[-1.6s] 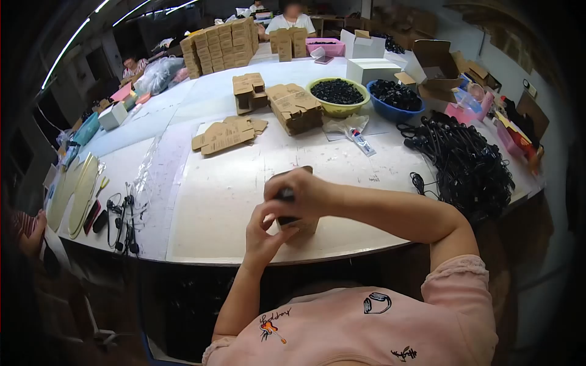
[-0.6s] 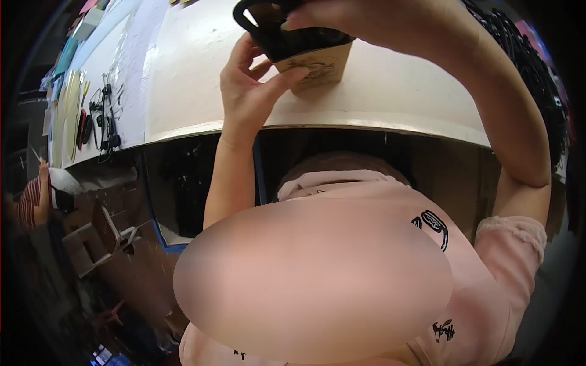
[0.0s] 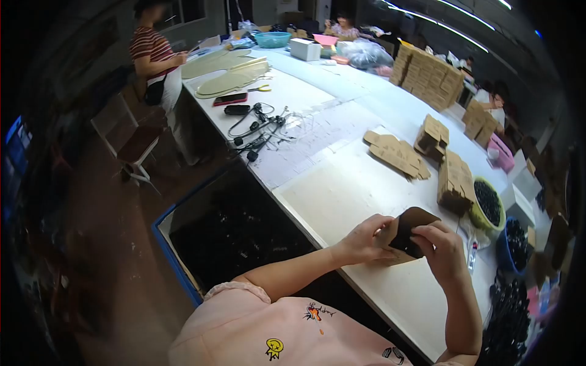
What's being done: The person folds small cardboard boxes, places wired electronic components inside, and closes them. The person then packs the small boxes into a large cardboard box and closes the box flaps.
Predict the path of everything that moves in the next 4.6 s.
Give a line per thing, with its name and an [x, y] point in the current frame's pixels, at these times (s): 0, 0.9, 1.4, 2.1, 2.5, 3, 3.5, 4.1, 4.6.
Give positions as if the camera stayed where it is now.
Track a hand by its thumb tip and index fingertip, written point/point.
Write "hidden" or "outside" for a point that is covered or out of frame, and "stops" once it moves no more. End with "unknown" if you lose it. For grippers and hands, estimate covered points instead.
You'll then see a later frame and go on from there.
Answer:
small brown cardboard box: [406, 238] [402, 227] [427, 203] [420, 211] [423, 217] stops
black gooseneck spotlight with cord: [407, 243] [400, 227] [421, 196] [419, 219] stops
left hand: [390, 254]/[395, 220] [387, 246]/[391, 215] [413, 216]/[415, 191] [403, 230]/[414, 205] [401, 235]/[411, 210] [402, 233]/[414, 208] [404, 235]/[413, 209] [406, 237]/[416, 208] [407, 239]/[417, 209]
right hand: [416, 241]/[417, 230] [407, 232]/[408, 234] [471, 224]/[471, 219] [489, 212]/[491, 208] [487, 210]/[491, 206] [491, 210]/[494, 209] [485, 198]/[499, 184] [430, 225]/[432, 228] [429, 226]/[433, 226]

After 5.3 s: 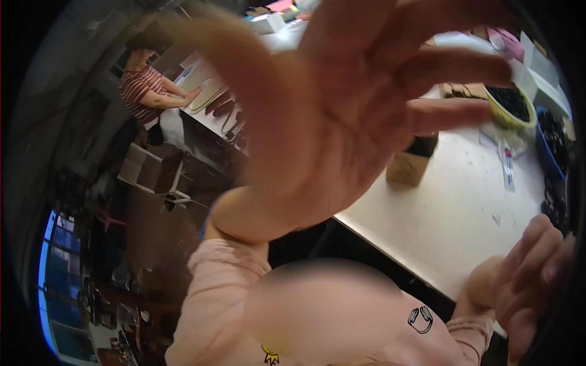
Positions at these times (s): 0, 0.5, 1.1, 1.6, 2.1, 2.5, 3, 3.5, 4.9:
small brown cardboard box: [411, 161] [411, 161] [411, 161] [412, 144] [421, 147] [431, 154] [408, 167] [409, 168] [473, 283]
left hand: [246, 41]/outside outside [361, 133]/[355, 110] [400, 154]/[402, 135] [402, 159]/[408, 139] [416, 158]/[425, 146] [408, 171]/[412, 140] [404, 159]/[411, 138] [458, 241]/[471, 211]

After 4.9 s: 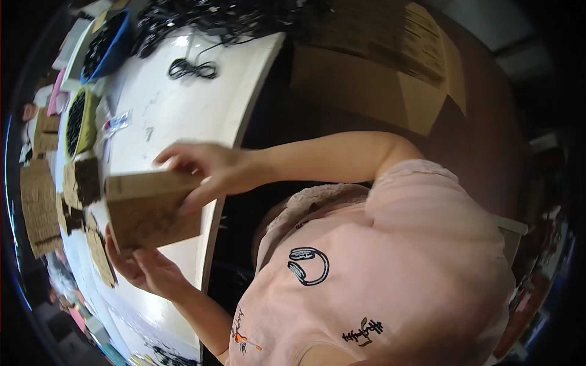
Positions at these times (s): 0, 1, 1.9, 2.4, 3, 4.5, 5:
small brown cardboard box: [154, 209] [405, 66] hidden hidden hidden hidden hidden
small brown cardboard box: [99, 254] [99, 254] [99, 254] [102, 258] [119, 252] [186, 319] [178, 318]
left hand: [130, 250]/[110, 237] [234, 148]/[224, 131] [120, 220]/[114, 215] [131, 216]/[117, 212] [108, 258]/[101, 238] outside/[141, 314] [195, 350]/[147, 321]
right hand: [187, 211]/[162, 172] [390, 59]/[396, 59] [118, 201]/[115, 203] [107, 259]/[92, 254] [90, 237]/[89, 253] [167, 337]/[155, 344] [154, 330]/[143, 327]

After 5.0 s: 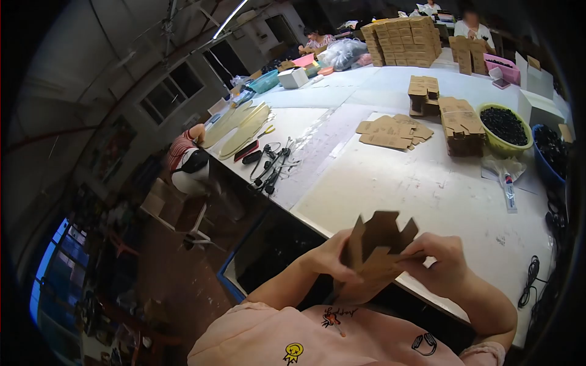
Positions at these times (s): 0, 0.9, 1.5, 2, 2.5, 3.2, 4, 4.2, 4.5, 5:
small brown cardboard box: [375, 259] [395, 229] [405, 221] [396, 223] [387, 262] [379, 284] [384, 287] stops
left hand: [356, 283]/[386, 231] [393, 241]/[395, 201] [403, 242]/[397, 194] [386, 249]/[379, 205] [362, 279]/[361, 241] [347, 288]/[356, 247] [354, 288]/[360, 268] [356, 289]/[362, 269] [358, 292]/[363, 274] [359, 289]/[366, 252]
right hand: [399, 265]/[407, 256] [430, 222]/[440, 202] [420, 237]/[421, 209] [429, 217]/[427, 190] [400, 255]/[393, 245] [379, 258]/[363, 248] [380, 264]/[377, 258] [382, 265]/[379, 261] stops

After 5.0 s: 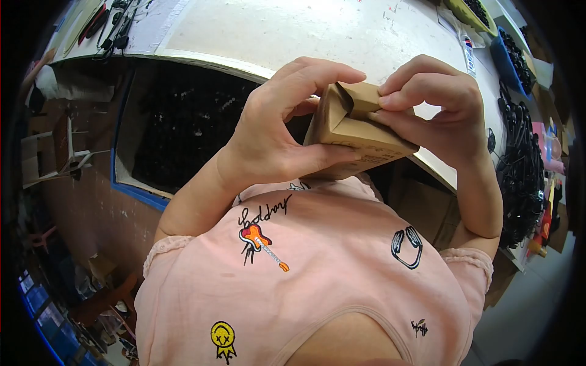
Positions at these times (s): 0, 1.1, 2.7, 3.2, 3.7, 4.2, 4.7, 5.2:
small brown cardboard box: [355, 133] [293, 78] outside stops
black gooseneck spotlight with cord: hidden hidden hidden hidden outside [384, 4] outside outside
left hand: [343, 152]/[356, 78] [403, 54]/[373, 10] unknown
right hand: [385, 112]/[390, 105] [444, 49]/[414, 53] unknown

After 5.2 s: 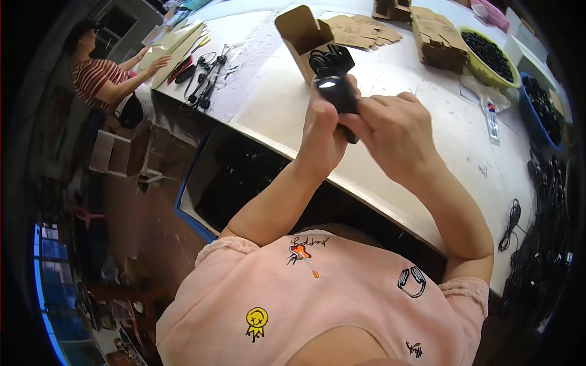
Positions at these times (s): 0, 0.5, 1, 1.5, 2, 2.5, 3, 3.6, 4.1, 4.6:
small brown cardboard box: [308, 46] [308, 46] [308, 46] [370, 101] [370, 112] [366, 109] [368, 101] [373, 114] [374, 112] [366, 105]
black gooseneck spotlight with cord: [337, 90] [332, 91] [416, 73] [397, 71] [365, 105] [352, 108] [364, 104] [372, 113] [371, 105] [358, 98]
left hand: [301, 95]/[349, 73] [353, 101]/[335, 70] [318, 66]/[262, 41] [357, 113]/[352, 71] [359, 134]/[354, 89] [354, 139]/[342, 88] [356, 129]/[348, 77] [359, 143]/[348, 92] [355, 128]/[344, 83] [350, 121]/[340, 80]
right hand: [344, 117]/[371, 123] [370, 74]/[339, 92] [448, 44]/[434, 48] [425, 15]/[416, 21] [377, 104]/[372, 90] [357, 126]/[366, 114] [487, 49]/[487, 41] [493, 50]/[496, 49] [371, 76]/[372, 64] [373, 89]/[373, 85]

